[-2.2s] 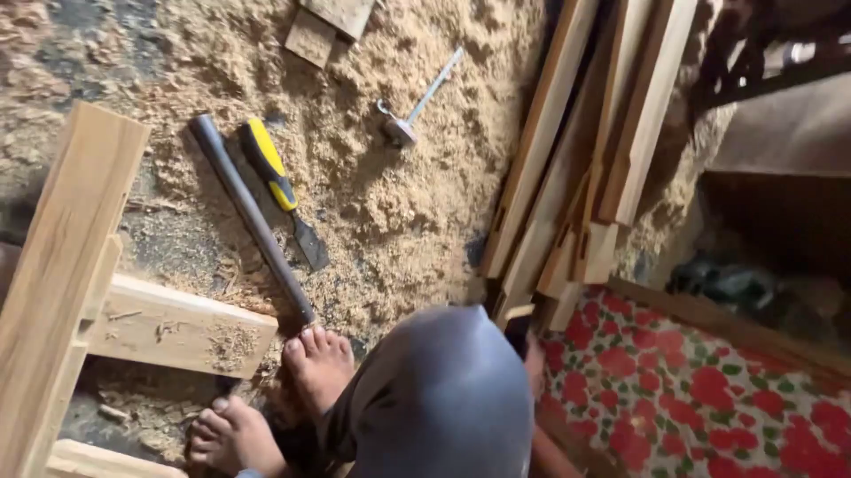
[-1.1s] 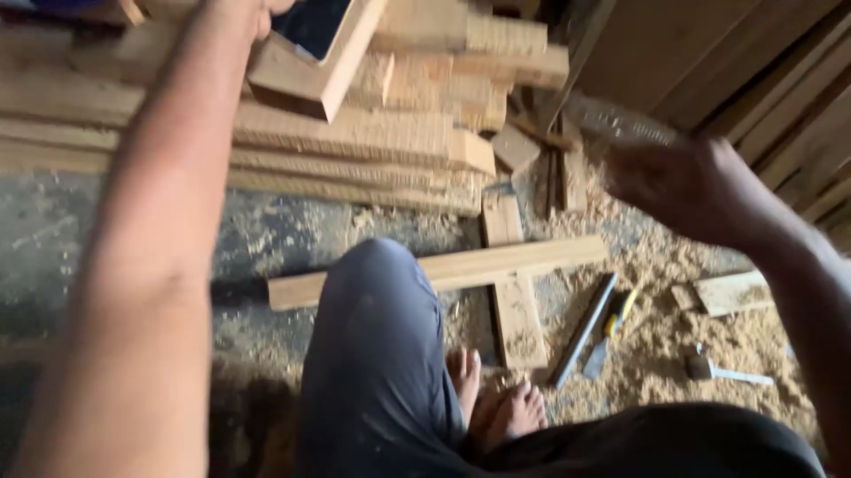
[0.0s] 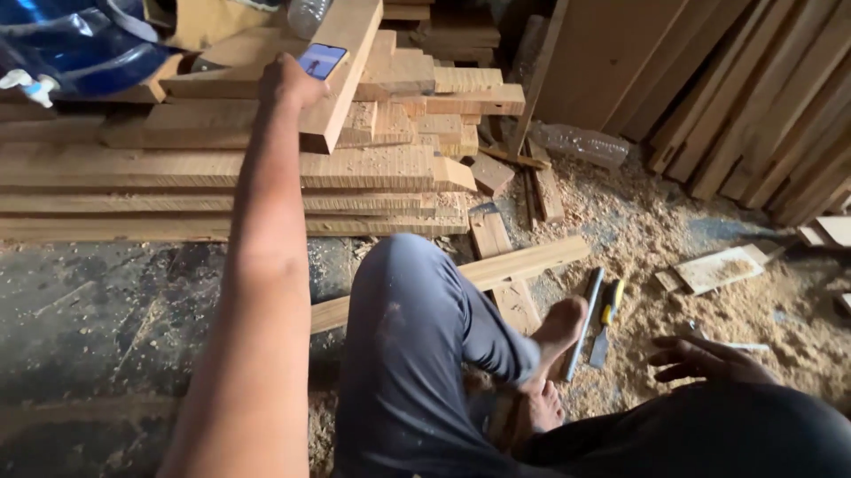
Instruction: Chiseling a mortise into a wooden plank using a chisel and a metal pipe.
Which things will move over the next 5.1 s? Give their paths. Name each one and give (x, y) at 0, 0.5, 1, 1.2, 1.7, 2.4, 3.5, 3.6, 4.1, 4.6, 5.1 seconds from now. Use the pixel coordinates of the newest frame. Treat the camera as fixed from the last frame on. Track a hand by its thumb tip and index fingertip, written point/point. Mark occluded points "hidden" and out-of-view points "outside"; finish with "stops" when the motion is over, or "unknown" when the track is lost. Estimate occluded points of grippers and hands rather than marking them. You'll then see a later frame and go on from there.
chisel with yellow and black handle: (606, 319) (606, 319) (606, 319) (606, 319) (606, 319) (606, 319) (606, 319) (606, 319) (634, 287) (613, 223) (603, 236)
dark metal pipe: (584, 323) (584, 323) (584, 323) (584, 323) (584, 323) (584, 323) (584, 323) (584, 323) (584, 323) (619, 300) (636, 292)
long wooden plank with mortises: (445, 281) (445, 281) (445, 281) (445, 281) (445, 281) (490, 272) (525, 241) (524, 240) (645, 216) stops
left hand: (329, 93)/(288, 65) (322, 72)/(285, 6) (327, 131)/(295, 83) (426, 192)/(410, 155) (433, 281)/(427, 270) (363, 349)/(370, 329) (378, 306)/(385, 294) (375, 307)/(382, 294) (520, 254)/(518, 246) (605, 241)/(585, 240) (605, 254)/(580, 254)
right hand: (766, 341)/(732, 344) (746, 357)/(707, 355) (805, 317)/(788, 312) (829, 269)/(810, 263) (577, 289)/(581, 291) (565, 287)/(555, 291) (557, 287)/(557, 281) (594, 278)/(601, 283) (620, 299)/(628, 303) (594, 312)/(604, 323) (625, 300)/(620, 311)

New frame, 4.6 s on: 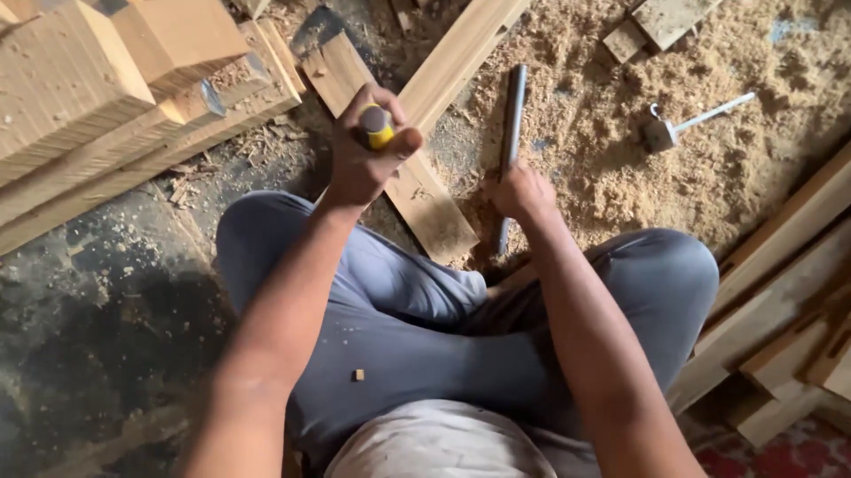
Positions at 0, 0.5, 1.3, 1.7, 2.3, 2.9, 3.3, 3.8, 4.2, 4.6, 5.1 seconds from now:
chisel with yellow and black handle: (379, 133) (392, 143) (386, 156) (375, 142) (392, 138) (390, 152) (392, 156) (385, 143) (403, 148) (396, 144) (386, 154)
dark metal pipe: (511, 159) (518, 154) (637, 118) (417, 115) (448, 107) (574, 113) (457, 105) (549, 116) (519, 123) (648, 102) (403, 137)
left hand: (414, 136)/(400, 130) (435, 142)/(411, 145) (420, 142)/(399, 155) (414, 135)/(398, 148) (430, 127)/(415, 138) (425, 138)/(406, 150) (427, 144)/(408, 154) (416, 127)/(402, 139) (434, 138)/(417, 148) (429, 132)/(412, 141) (413, 142)/(394, 156)
right hand: (483, 183)/(501, 188) (507, 169)/(507, 179) (558, 219)/(622, 126) (494, 241)/(495, 167) (510, 222)/(507, 161) (553, 224)/(590, 158) (508, 216)/(510, 161) (549, 228)/(566, 169) (519, 219)/(519, 166) (592, 199)/(629, 142) (495, 246)/(486, 187)

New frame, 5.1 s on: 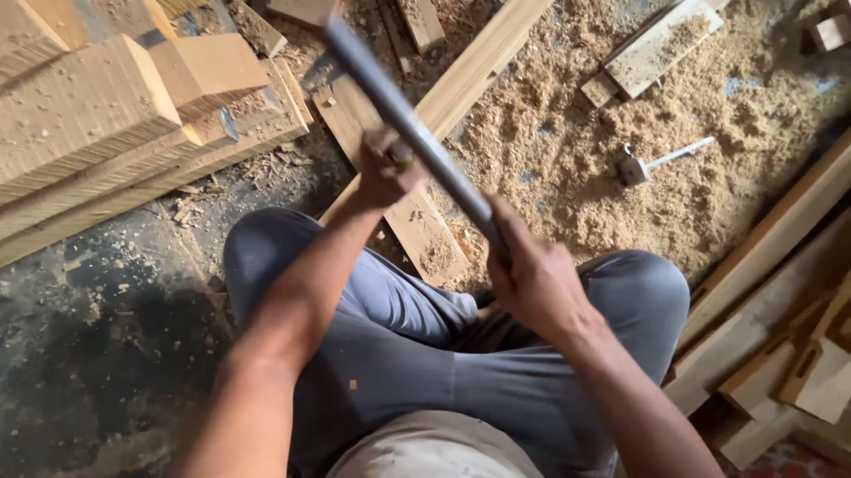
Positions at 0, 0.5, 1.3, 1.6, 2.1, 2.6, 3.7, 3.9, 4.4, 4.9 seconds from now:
chisel with yellow and black handle: (400, 157) (407, 161) (413, 150) (406, 164) (390, 169) (386, 178) (358, 178) (362, 173) (367, 179) (367, 188)
dark metal pipe: (419, 139) (424, 154) (736, 146) (419, 162) (532, 157) (460, 174) (429, 109) (440, 112) (416, 126) (393, 129)
left hand: (425, 150)/(405, 162) (447, 149)/(426, 163) (441, 146)/(430, 157) (441, 156)/(425, 168) (408, 158)/(385, 151) (400, 171)/(389, 172) (372, 160)/(360, 161) (376, 163)/(366, 163) (387, 166)/(376, 168) (395, 175)/(387, 180)
right hand: (501, 250)/(495, 192) (505, 243)/(502, 199) (620, 215)/(686, 168) (505, 237)/(497, 187) (524, 269)/(543, 249) (518, 286)/(534, 278) (522, 226)/(534, 219) (519, 231)/(530, 217) (509, 238)/(519, 215) (509, 247)/(517, 221)

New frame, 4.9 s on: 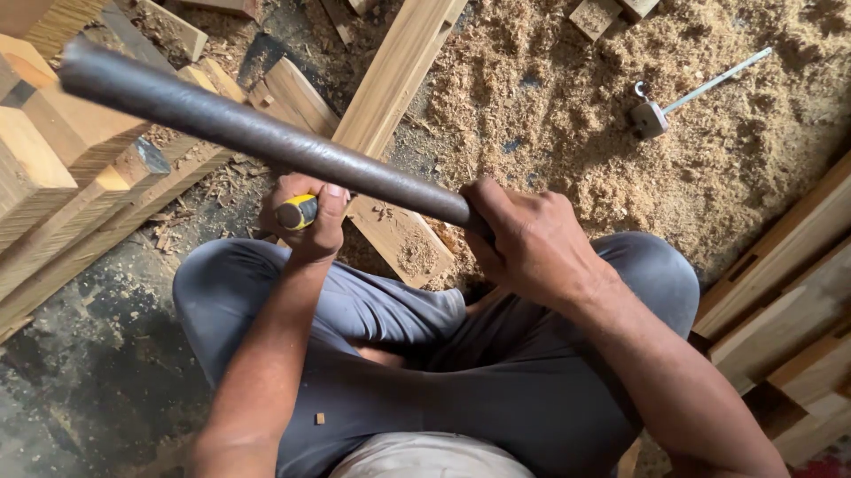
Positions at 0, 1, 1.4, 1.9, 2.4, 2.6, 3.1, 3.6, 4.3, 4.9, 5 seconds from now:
chisel with yellow and black handle: (308, 208) (310, 219) (314, 204) (300, 190) (329, 164) (337, 155) (324, 163) (335, 180) (496, 79) (439, 150) (419, 179)
dark metal pipe: (293, 149) (306, 210) (243, 252) (380, 125) (301, 148) (270, 227) (241, 175) (353, 107) (536, 53) (457, 114) (425, 132)
long wooden plank with mortises: (387, 86) (387, 86) (387, 86) (387, 86) (387, 86) (387, 86) (387, 86) (387, 86) (368, 67) (340, 121) (340, 121)
left hand: (333, 183)/(328, 190) (332, 181)/(323, 188) (333, 179)/(323, 185) (328, 167)/(302, 159) (374, 141)/(357, 157) (367, 137)/(351, 143) (354, 143)/(339, 151) (309, 132)/(311, 143) (336, 167)/(311, 125) (351, 165)/(330, 124) (336, 182)/(341, 115)
right hand: (474, 229)/(473, 200) (453, 211)/(440, 203) (438, 226)/(427, 213) (509, 239)/(516, 218) (496, 259)/(505, 238) (480, 260)/(487, 240) (450, 232)/(460, 221) (424, 216)/(441, 201) (491, 87)/(503, 73) (442, 178)/(439, 143) (428, 211)/(420, 170)

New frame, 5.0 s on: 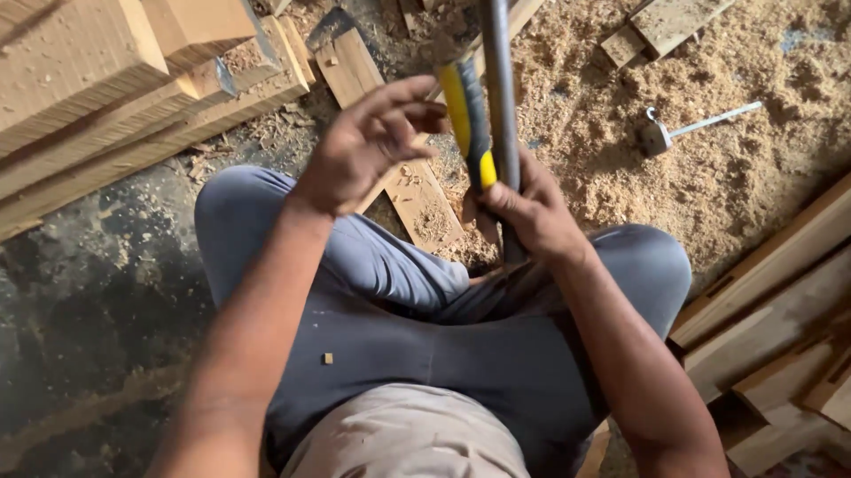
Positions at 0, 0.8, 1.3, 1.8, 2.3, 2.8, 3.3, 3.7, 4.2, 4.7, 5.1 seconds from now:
chisel with yellow and black handle: (483, 159) (338, 121) (341, 133) (361, 133) (375, 144) (313, 108) (340, 122) (340, 120) (343, 117) (357, 122) (366, 132)
dark metal pipe: (503, 119) (498, 102) (484, 110) (372, 94) (353, 119) (382, 96) (409, 96) (413, 101) (415, 112) (398, 98) (351, 100)
left hand: (417, 136)/(430, 89) (374, 103)/(355, 111) (376, 104)/(362, 116) (392, 121)/(382, 126) (410, 125)/(395, 134) (354, 91)/(344, 103) (372, 98)/(361, 110) (376, 96)/(363, 111) (374, 93)/(366, 108) (386, 101)/(376, 116) (400, 117)/(395, 122)
right hand: (486, 186)/(482, 155) (483, 192)/(520, 189) (477, 194)/(513, 191) (456, 169)/(473, 156) (460, 153)/(470, 156) (479, 167)/(490, 165) (490, 182)/(504, 169) (485, 180)/(505, 170) (482, 185)/(500, 175) (460, 162)/(454, 102) (443, 148)/(413, 79)

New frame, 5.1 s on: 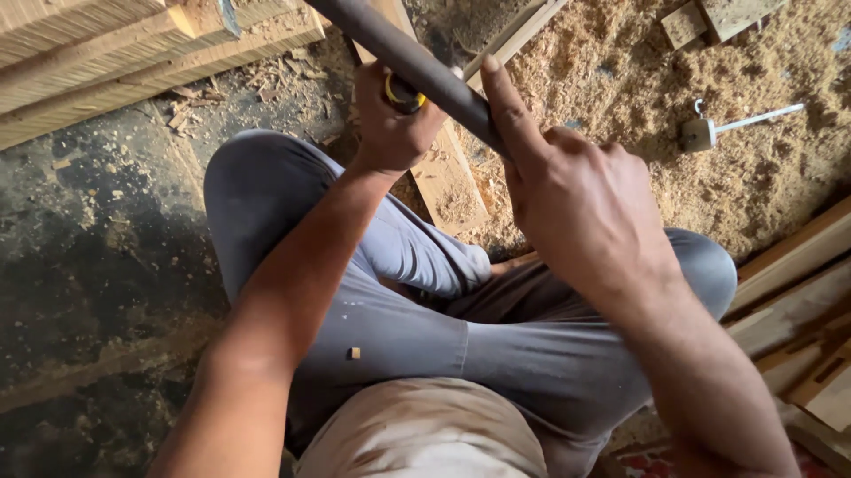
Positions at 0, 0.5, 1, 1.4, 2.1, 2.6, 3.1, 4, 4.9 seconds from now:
chisel with yellow and black handle: (404, 96) (415, 107) (421, 108) (373, 37) (383, 30) (371, 34) (361, 37) (627, 24) (482, 76)
dark metal pipe: (419, 69) (389, 52) (406, 59) (595, 78) (588, 91) stops
long wooden plank with mortises: (495, 56) (495, 56) (495, 56) (495, 56) (495, 56) (495, 56) (495, 56) outside (562, 34)
left hand: (448, 85)/(441, 91) (452, 93)/(448, 93) (455, 99)/(455, 94) (409, 5)/(391, 31) (428, 5)/(404, 26) (435, 47)/(419, 40) outside/(377, 9) (383, 102)/(360, 37) (521, 85)/(493, 60)
right hand: (509, 144)/(499, 54) (519, 142)/(482, 54) (521, 153)/(500, 75) (558, 119)/(587, 88) (535, 28)/(536, 10) outside outside (595, 35)/(592, 50) (482, 152)/(480, 121)

